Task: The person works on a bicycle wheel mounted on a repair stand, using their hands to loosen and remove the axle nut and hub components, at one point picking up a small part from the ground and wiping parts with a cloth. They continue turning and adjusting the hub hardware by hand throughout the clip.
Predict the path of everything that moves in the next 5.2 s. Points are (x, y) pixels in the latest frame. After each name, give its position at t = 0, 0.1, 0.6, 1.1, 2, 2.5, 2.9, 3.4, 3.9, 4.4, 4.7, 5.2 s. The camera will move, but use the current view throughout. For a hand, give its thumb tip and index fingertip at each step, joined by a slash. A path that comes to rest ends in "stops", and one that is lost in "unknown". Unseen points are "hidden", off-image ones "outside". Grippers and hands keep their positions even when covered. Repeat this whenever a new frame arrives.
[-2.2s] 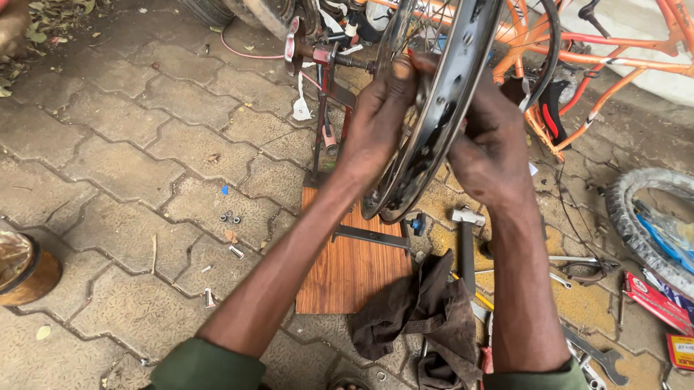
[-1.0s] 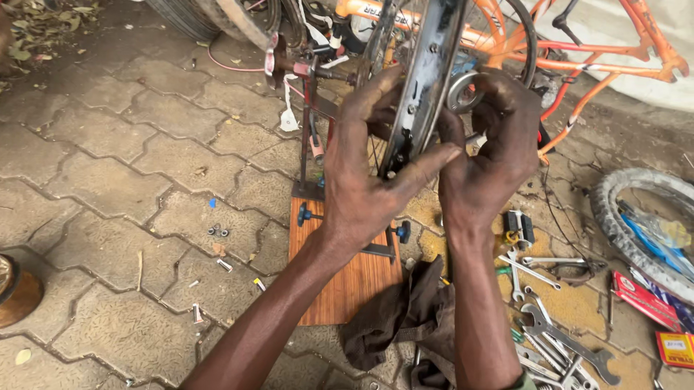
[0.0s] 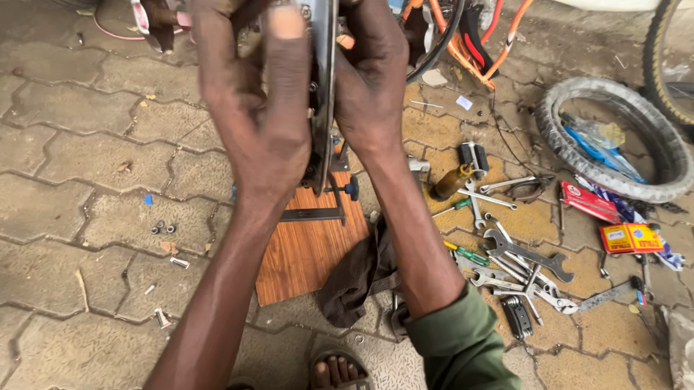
bicycle wheel with bare metal rim: (321, 54) (315, 71) (357, 7) (401, 30) (381, 4) outside outside outside outside outside (385, 3) (385, 8)
left hand: (285, 31)/(276, 2) (257, 37)/(274, 2) outside/(347, 27) outside/(379, 5) (409, 99)/(358, 17) outside outside outside outside/(415, 21) outside outside outside
right hand: (318, 41)/(326, 5) (321, 44)/(335, 6) (352, 6)/outside (393, 17)/outside outside (419, 8)/(411, 0) outside (444, 1)/outside (425, 15)/(435, 5) outside (383, 8)/outside outside

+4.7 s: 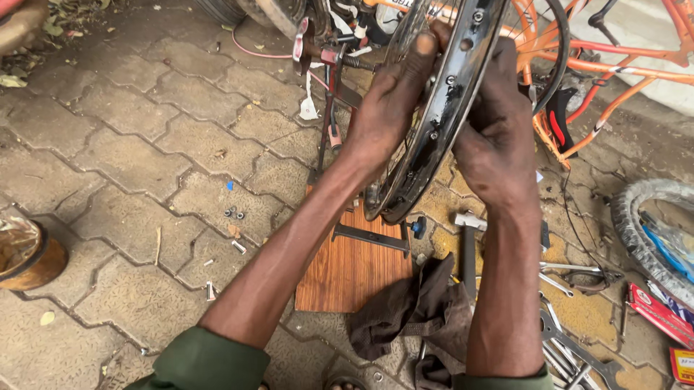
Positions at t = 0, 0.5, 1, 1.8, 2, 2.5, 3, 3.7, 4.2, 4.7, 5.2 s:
bicycle wheel with bare metal rim: (439, 92) (436, 99) (419, 142) (308, 192) (307, 199) (281, 211) (272, 209) (274, 205) (270, 201) (256, 216) (257, 214)
round silver spoke wrench: (440, 75) (432, 84) (419, 163) (406, 245) (381, 310) (370, 325) (364, 323) (363, 322) (359, 325) (358, 329) (355, 335)
dark brown cloth: (418, 314) (418, 314) (418, 314) (418, 314) (418, 314) (364, 363) (357, 362) (353, 360) (348, 362) (346, 369) (339, 376)
left hand: (423, 63)/(444, 82) (407, 83)/(440, 82) (457, 53)/(447, 50) (256, 171)/(298, 150) (237, 184)/(270, 180) (264, 238)/(257, 220) (258, 226)/(245, 224) (263, 230)/(247, 231) (258, 237)/(245, 249) (232, 246)/(233, 234) (221, 267)/(239, 262)
right hand: (432, 100)/(442, 36) (441, 80)/(448, 66) (442, 107)/(454, 99) (391, 250)/(396, 248) (367, 317)/(381, 312) (354, 333)/(372, 335) (351, 331)/(368, 332) (348, 331)/(365, 333) (345, 332)/(362, 334) (346, 338)/(361, 341) (341, 341)/(358, 345)

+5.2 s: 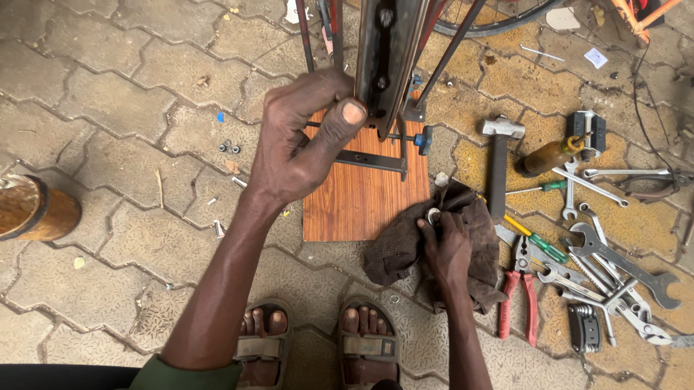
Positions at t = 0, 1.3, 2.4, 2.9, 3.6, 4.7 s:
bicycle wheel with bare metal rim: (388, 49) (370, 31) outside outside outside outside
round silver spoke wrench: (434, 216) (448, 126) hidden outside hidden hidden
dark brown cloth: (432, 247) (430, 224) stops
left hand: (360, 112)/(359, 120) (342, 122)/(341, 129) outside outside outside outside
right hand: (420, 222)/(437, 225) (429, 146)/(473, 110) outside outside outside outside

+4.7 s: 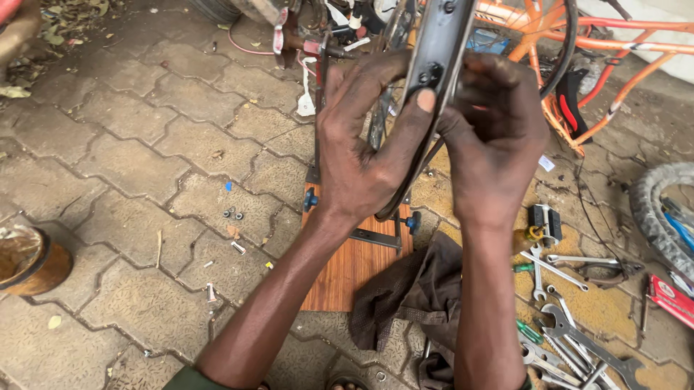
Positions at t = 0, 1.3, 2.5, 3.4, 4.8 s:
bicycle wheel with bare metal rim: (423, 76) (439, 73) (473, 47) (467, 50) (467, 64)
round silver spoke wrench: hidden hidden (515, 57) (441, 54) hidden
left hand: (418, 104)/(409, 64) (427, 29)/(450, 51) (469, 75)/(462, 24) (462, 64)/(454, 17) (457, 133)/(429, 55)
right hand: (433, 104)/(469, 64) (438, 47)/(453, 13) (523, 54)/(521, 47) (471, 66)/(458, 56) (493, 50)/(513, 35)

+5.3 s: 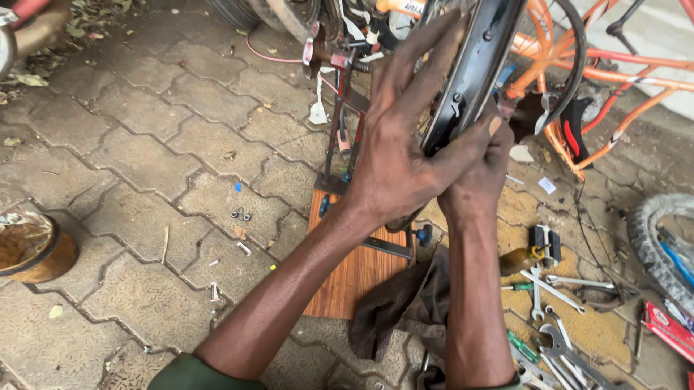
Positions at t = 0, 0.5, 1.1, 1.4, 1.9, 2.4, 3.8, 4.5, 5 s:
bicycle wheel with bare metal rim: (461, 92) (480, 61) (477, 58) (480, 57) (439, 127) (409, 156) (391, 156) stops
left hand: (478, 136)/(447, 42) (456, 97)/(452, 54) (468, 59)/(457, 93) (471, 64)/(462, 21) (385, 142)/(400, 139) (375, 180)/(373, 168) (383, 194)/(359, 193) (377, 197)/(348, 200) (373, 172)/(360, 177)
right hand: (475, 109)/(458, 104) (452, 105)/(469, 82) (448, 117)/(470, 109) (478, 115)/(498, 103) (500, 121)/(520, 136) (509, 125)/(519, 119) (504, 127)/(506, 122) stops

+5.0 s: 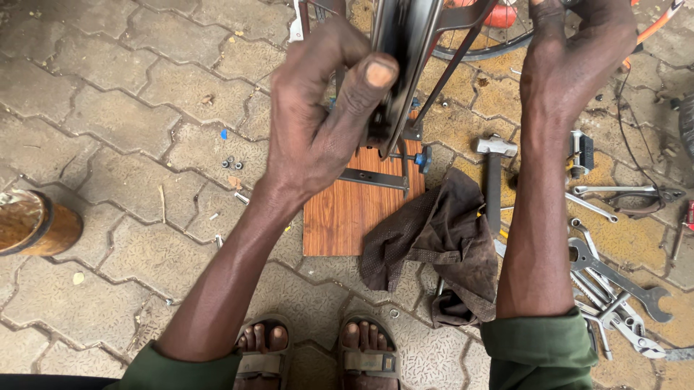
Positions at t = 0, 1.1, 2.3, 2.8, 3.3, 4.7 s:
bicycle wheel with bare metal rim: (401, 54) (390, 46) outside outside outside outside
round silver spoke wrench: hidden (448, 94) hidden hidden hidden outside
left hand: (382, 84)/(366, 95) (347, 113)/(343, 145) outside outside outside outside
right hand: outside (429, 111)/(448, 94) outside outside outside outside

